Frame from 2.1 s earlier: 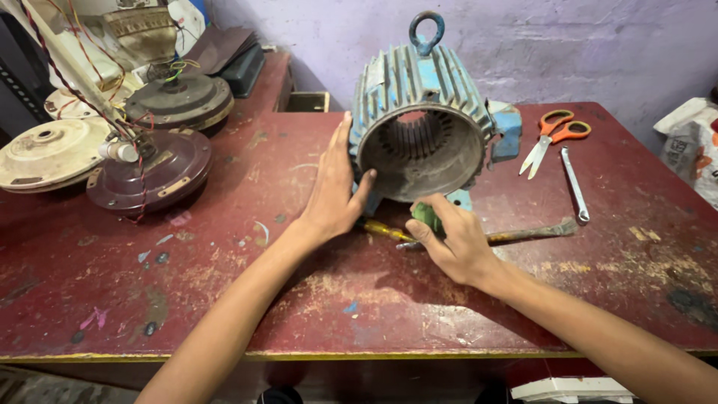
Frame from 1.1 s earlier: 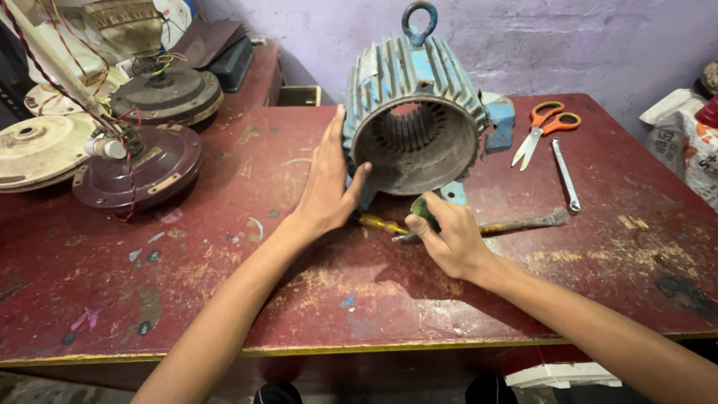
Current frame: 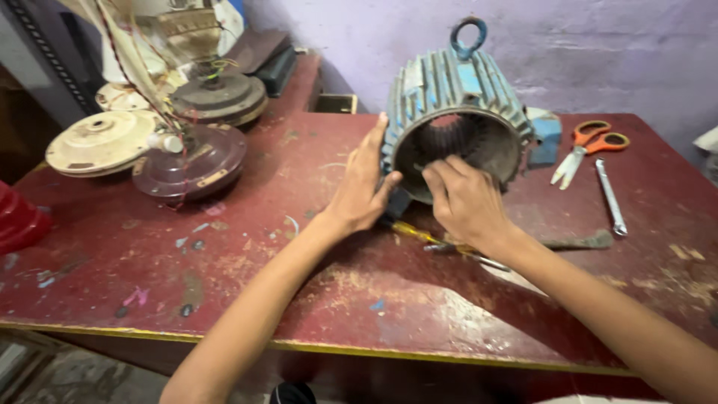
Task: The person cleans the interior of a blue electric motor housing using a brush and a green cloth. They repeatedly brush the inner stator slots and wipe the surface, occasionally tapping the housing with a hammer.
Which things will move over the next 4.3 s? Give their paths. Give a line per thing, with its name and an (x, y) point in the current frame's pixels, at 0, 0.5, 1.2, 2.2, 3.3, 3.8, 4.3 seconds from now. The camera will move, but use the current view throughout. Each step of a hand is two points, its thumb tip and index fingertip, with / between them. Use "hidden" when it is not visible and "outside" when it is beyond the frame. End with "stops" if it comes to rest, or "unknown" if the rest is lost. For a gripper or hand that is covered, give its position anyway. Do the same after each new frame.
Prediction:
left hand: (400, 172)/(379, 117) (359, 136)/(359, 132) (389, 176)/(374, 173) (390, 180)/(377, 165) (380, 183)/(374, 172) (362, 196)/(361, 188) (365, 206)/(363, 199)
right hand: (424, 169)/(427, 171) (419, 193)/(415, 180) (424, 190)/(413, 180) (420, 184)/(418, 170) (417, 194)/(412, 186) (422, 187)/(411, 177) (407, 185)/(399, 176)

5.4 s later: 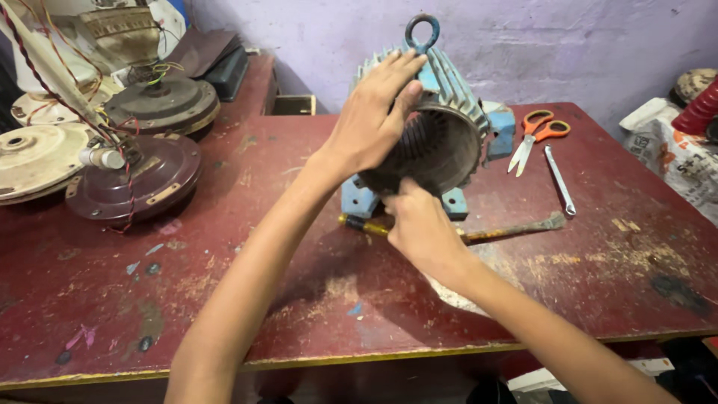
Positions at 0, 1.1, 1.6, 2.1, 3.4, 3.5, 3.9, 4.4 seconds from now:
right hand: (400, 211)/(384, 198) (410, 208)/(392, 189) (410, 208)/(401, 197) (398, 202)/(394, 190) (397, 192)/(390, 186) (396, 194)/(385, 186) (397, 191)/(387, 184) (433, 184)/(419, 176)

